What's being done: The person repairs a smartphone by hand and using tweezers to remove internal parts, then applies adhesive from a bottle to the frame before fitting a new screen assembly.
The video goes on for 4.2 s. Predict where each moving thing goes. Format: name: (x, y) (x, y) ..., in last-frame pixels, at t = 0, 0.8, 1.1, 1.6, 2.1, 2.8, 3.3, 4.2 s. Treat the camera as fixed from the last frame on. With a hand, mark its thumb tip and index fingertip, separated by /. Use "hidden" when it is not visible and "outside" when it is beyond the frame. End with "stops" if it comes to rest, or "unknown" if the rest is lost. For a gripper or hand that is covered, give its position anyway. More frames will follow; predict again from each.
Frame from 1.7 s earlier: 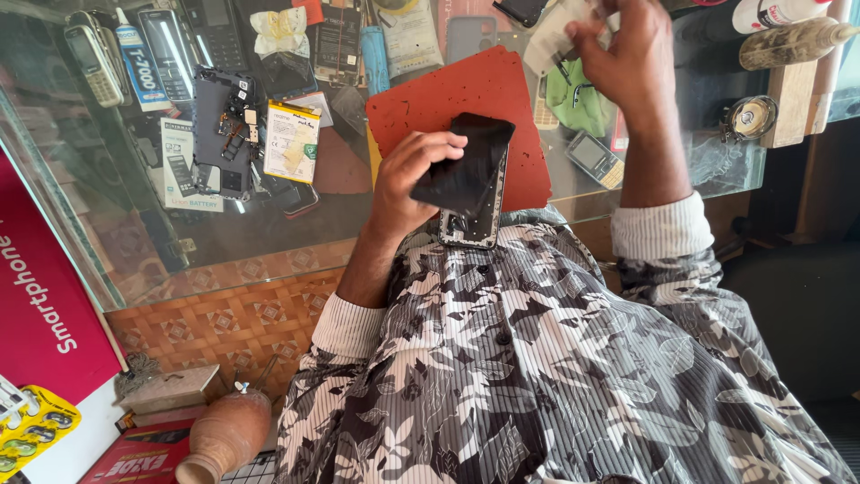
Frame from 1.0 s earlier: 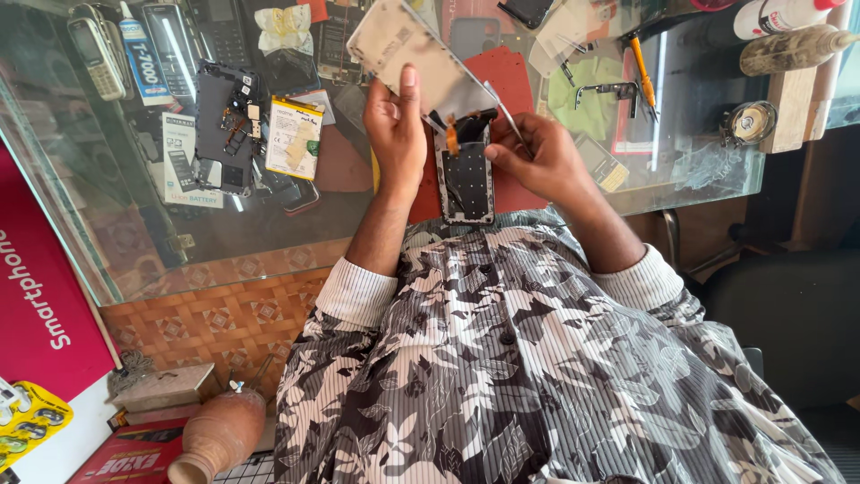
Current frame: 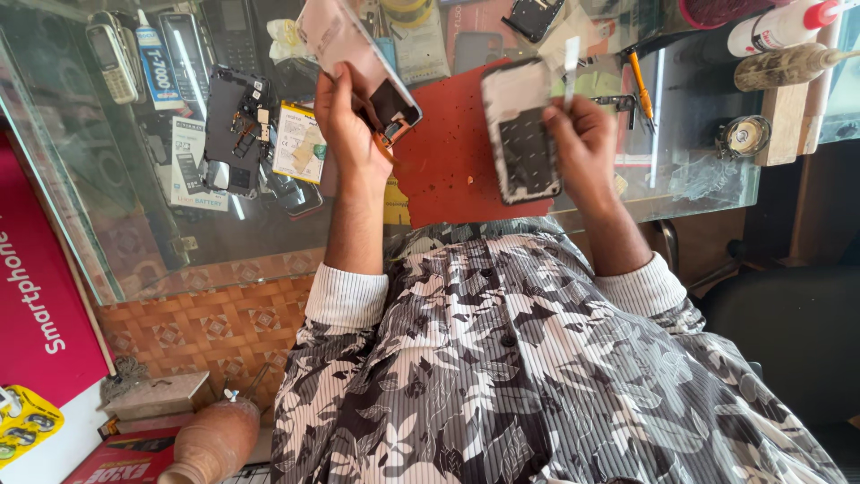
phone screen assembly with orange flex cable: (355, 65) (569, 52) (602, 61) (600, 86) (600, 117) (597, 63) stops
smartphone frame: (521, 130) (478, 140) (478, 140) (478, 140) (478, 140) (462, 146) (432, 130) (449, 122)
metal tweezers: (570, 74) (618, 64) (678, 29) (666, 28) (582, 32) (643, 72) stops
orange screwdriver: (641, 86) (641, 86) (706, 11) (668, 19) (672, 48) stops
left hand: (340, 67)/(348, 57) (539, 99)/(520, 54) (567, 118)/(544, 54) (563, 139)/(544, 82) (564, 135)/(552, 116) (472, 151)/(419, 101) (426, 98)/(430, 91) (441, 99)/(435, 86)
right hand: (547, 105)/(541, 109) (587, 101)/(619, 77) (632, 46)/(660, 32) (659, 50)/(667, 44) (570, 40)/(579, 42) (680, 65)/(683, 55) (744, 147)/(760, 128) (685, 145)/(699, 150)

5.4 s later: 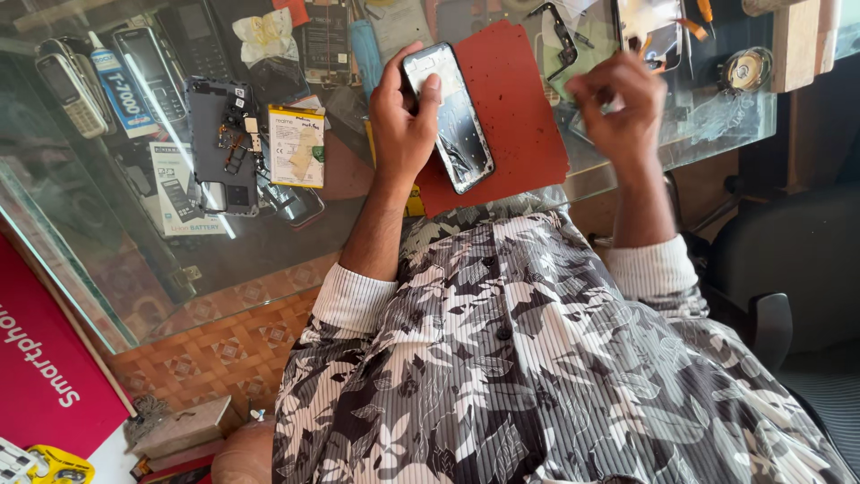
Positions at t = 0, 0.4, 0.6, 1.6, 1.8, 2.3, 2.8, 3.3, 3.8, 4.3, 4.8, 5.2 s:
smartphone frame: (449, 118) (432, 106) (432, 103) (429, 100) stops
left hand: (433, 78)/(419, 46) (409, 76)/(390, 46) (410, 72)/(390, 43) (398, 71)/(384, 45) (405, 72)/(393, 45) (397, 73)/(389, 47) (399, 70)/(393, 44) (398, 67)/(395, 43) stops
right hand: (571, 80)/(577, 82) (492, 165)/(496, 152) (466, 181)/(466, 163) (459, 202)/(466, 200) (465, 183)/(466, 118) (447, 216)/(425, 138) (458, 198)/(440, 143) (477, 181)/(452, 139) (458, 184)/(425, 131) (491, 194)/(466, 169) (499, 194)/(477, 166) (487, 201)/(471, 165)

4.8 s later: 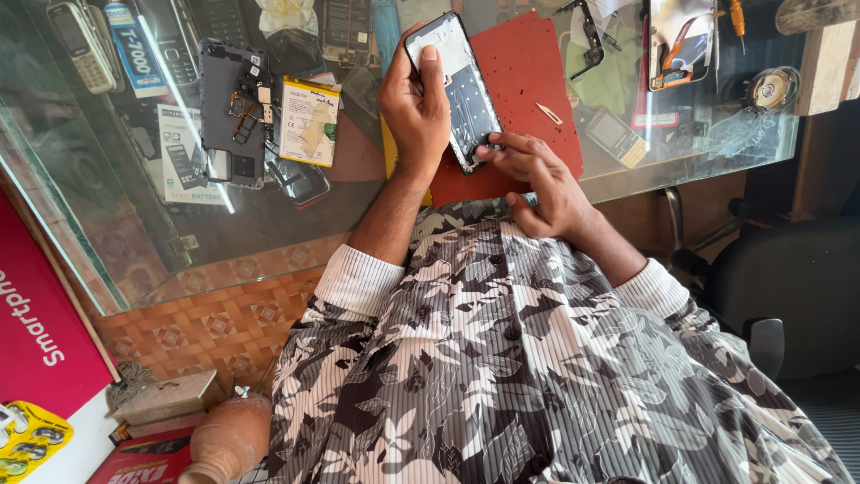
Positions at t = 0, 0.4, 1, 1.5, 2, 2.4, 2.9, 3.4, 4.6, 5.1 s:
smartphone frame: (454, 91) (452, 91) (451, 94) (457, 97) (446, 121) (480, 101) (488, 95) (476, 100) stops
grimy needle-tip squeeze bottle: (814, 13) (814, 13) (814, 13) (814, 13) (814, 13) (814, 13) outside (596, 80) (562, 78) (567, 85)
left hand: (429, 53)/(433, 30) (428, 53)/(432, 32) (428, 55)/(434, 35) (430, 63)/(430, 42) (442, 98)/(417, 56) (480, 76)/(469, 9) (486, 71)/outside (475, 92)/(456, 8) (471, 94)/(463, 9) (469, 96)/(461, 12)
right hand: (519, 193)/(502, 162) (505, 199)/(494, 160) (503, 202)/(484, 144) (483, 211)/(475, 150) (575, 172)/(595, 115) (829, 61)/outside outside (583, 95)/(610, 48) (550, 94)/(570, 50) (553, 99)/(573, 58)

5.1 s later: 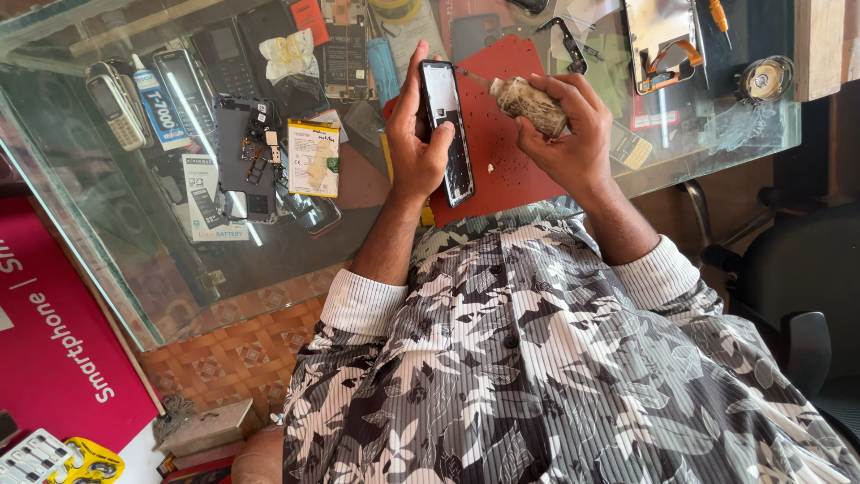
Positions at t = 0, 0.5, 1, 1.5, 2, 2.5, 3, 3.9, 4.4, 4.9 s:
smartphone frame: (447, 133) (443, 131) (442, 132) (433, 120) (433, 121) (433, 121) (434, 120) (432, 128) (439, 135) (444, 136)
grimy needle-tip squeeze bottle: (531, 106) (530, 128) (545, 176) (554, 208) (548, 205) (557, 199) (690, 108) (786, 15) stops
small scalpel blade: (540, 127) (540, 127) (540, 127) (540, 127) (540, 127) (540, 127) (540, 127) (532, 130) (522, 125) (506, 107)
left hand: (441, 126)/(417, 51) (439, 125)/(415, 48) (437, 119)/(417, 52) (429, 106)/(394, 50) (428, 106)/(394, 52) (427, 107)/(393, 52) (428, 107)/(395, 48) (427, 112)/(393, 53) (436, 117)/(404, 57) (439, 110)/(410, 61)
right hand: (524, 119)/(535, 78) (521, 139)/(532, 97) (539, 188)/(546, 153) (548, 222)/(552, 187) (544, 219)/(549, 184) (549, 210)/(556, 177) (671, 125)/(724, 110) (548, 132)/(553, 122) (532, 131)/(543, 124) (509, 112)/(510, 101)

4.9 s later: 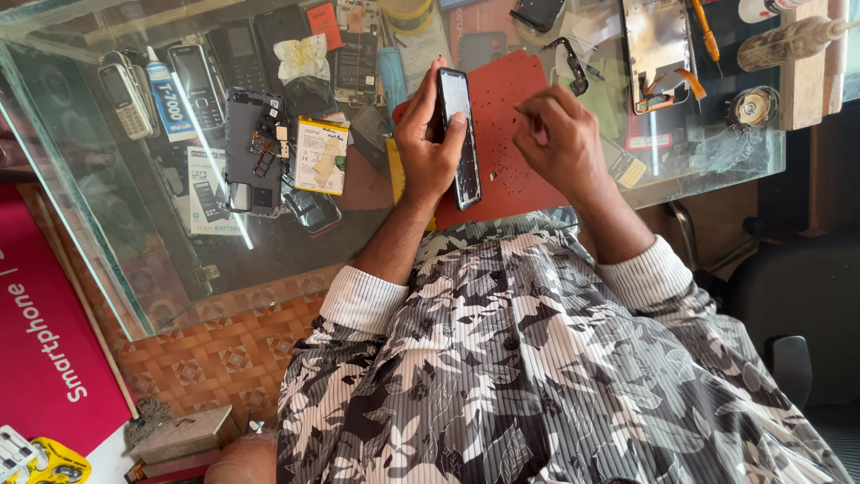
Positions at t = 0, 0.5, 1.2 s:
small scalpel blade: (523, 113) (457, 73) (456, 70)
right hand: (524, 118)/(526, 108) (466, 79)/(466, 68) (463, 80)/(461, 68)

